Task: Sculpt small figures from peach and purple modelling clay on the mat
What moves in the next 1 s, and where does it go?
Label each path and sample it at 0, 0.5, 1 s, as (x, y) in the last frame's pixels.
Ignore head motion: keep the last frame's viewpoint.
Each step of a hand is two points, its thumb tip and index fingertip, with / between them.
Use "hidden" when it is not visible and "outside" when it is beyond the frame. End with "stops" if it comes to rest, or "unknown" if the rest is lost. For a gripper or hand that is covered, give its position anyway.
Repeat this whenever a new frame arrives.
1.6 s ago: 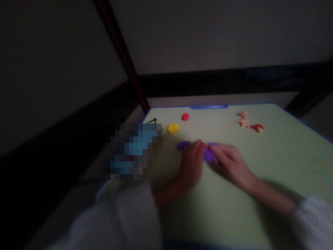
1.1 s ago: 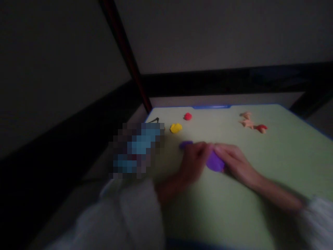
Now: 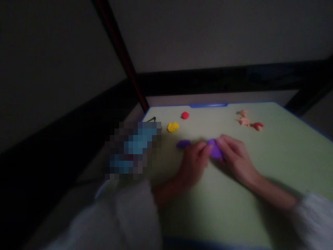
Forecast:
left hand: (212, 146)/(207, 161) (207, 140)/(204, 157) (205, 140)/(201, 155)
right hand: (215, 139)/(221, 155) (212, 143)/(218, 160) (206, 150)/(209, 162)

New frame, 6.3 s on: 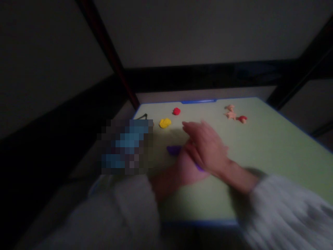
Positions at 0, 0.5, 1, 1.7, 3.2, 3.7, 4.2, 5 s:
flattened purple clay piece: (199, 167) (201, 159) (194, 151) (198, 132) (202, 130) (200, 131) (204, 132) (203, 147)
left hand: (212, 130)/(221, 125) (193, 131)/(217, 136) (184, 126)/(202, 133) (199, 135)/(199, 144) (202, 135)/(201, 145) (200, 133)/(198, 142) (203, 134)/(200, 144) (200, 136)/(195, 145)
right hand: (189, 142)/(183, 131) (207, 125)/(198, 125) (196, 147)/(200, 147) (202, 127)/(208, 133) (207, 124)/(211, 139) (207, 125)/(209, 140) (210, 128)/(213, 140) (204, 138)/(209, 144)

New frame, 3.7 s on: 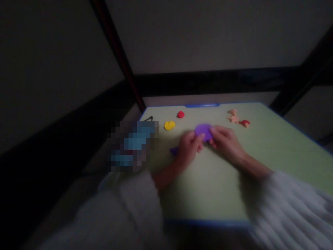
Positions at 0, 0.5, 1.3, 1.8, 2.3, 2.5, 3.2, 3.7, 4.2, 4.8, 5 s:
flattened purple clay piece: (203, 133) (208, 134) (206, 149) (203, 147) (201, 143) (201, 143) (203, 146) (205, 146) (201, 144) (206, 144) (206, 144)
left hand: (204, 135)/(202, 144) (206, 136)/(204, 145) (204, 137)/(199, 146) (200, 138)/(194, 148) (197, 134)/(193, 146) (198, 135)/(194, 146) (197, 138)/(193, 148) (199, 137)/(194, 149) (196, 137)/(194, 146) (201, 140)/(197, 150) (200, 141)/(196, 150)
right hand: (211, 127)/(213, 142) (214, 130)/(217, 142) (207, 139)/(213, 146) (203, 136)/(209, 149) (204, 135)/(207, 146) (203, 137)/(208, 148) (203, 138)/(211, 153) (207, 140)/(214, 152) (202, 151)/(207, 154) (208, 134)/(212, 147) (207, 134)/(213, 148)

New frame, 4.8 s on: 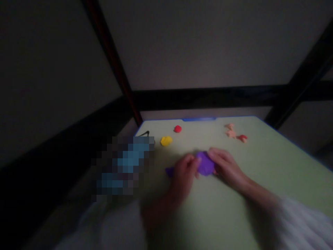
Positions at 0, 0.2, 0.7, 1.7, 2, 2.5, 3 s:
flattened purple clay piece: (206, 163) (205, 163) (208, 162) (207, 167) (208, 167) (211, 150) (197, 162)
left hand: (200, 158)/(196, 170) (199, 159)/(194, 170) (203, 160)/(199, 165) (202, 159)/(197, 171) (201, 160)/(197, 172) (193, 148)/(204, 153) (186, 147)/(207, 150)
right hand: (207, 152)/(212, 166) (206, 152)/(213, 167) (210, 151)/(216, 166) (203, 155)/(210, 166) (203, 156)/(210, 165) (212, 152)/(210, 153) (199, 187)/(194, 152)

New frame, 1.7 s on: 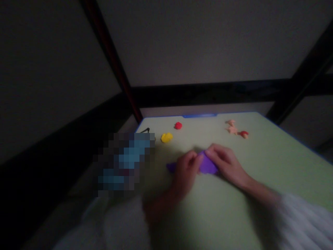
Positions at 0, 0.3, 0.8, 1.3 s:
flattened purple clay piece: (208, 163) (208, 163) (212, 147) (198, 159)
left hand: (202, 156)/(198, 167) (202, 157)/(197, 168) (193, 145)/(204, 150) (186, 144)/(208, 147)
right hand: (203, 152)/(210, 162) (204, 152)/(210, 161) (212, 148)/(210, 150) (199, 182)/(194, 148)

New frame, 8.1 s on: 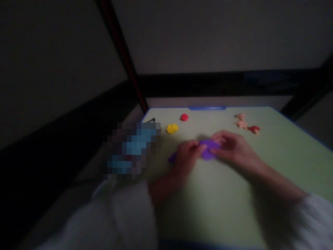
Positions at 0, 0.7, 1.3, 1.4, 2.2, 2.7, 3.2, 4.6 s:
flattened purple clay piece: (209, 149) (204, 146) (206, 147) (206, 147) (211, 146) (207, 142) stops
left hand: (206, 147)/(204, 153) (201, 144)/(199, 139) (204, 144)/(201, 138) (204, 145)/(201, 138) (211, 152)/(205, 150) (203, 144)/(203, 145) (205, 148)/(203, 149) (209, 151)/(199, 135)
right hand: (208, 151)/(211, 143) (214, 140)/(218, 138) (213, 142)/(216, 148) (213, 143)/(217, 148) (213, 139)/(217, 145) (219, 134)/(217, 134) (211, 144)/(216, 147) (209, 151)/(216, 137)

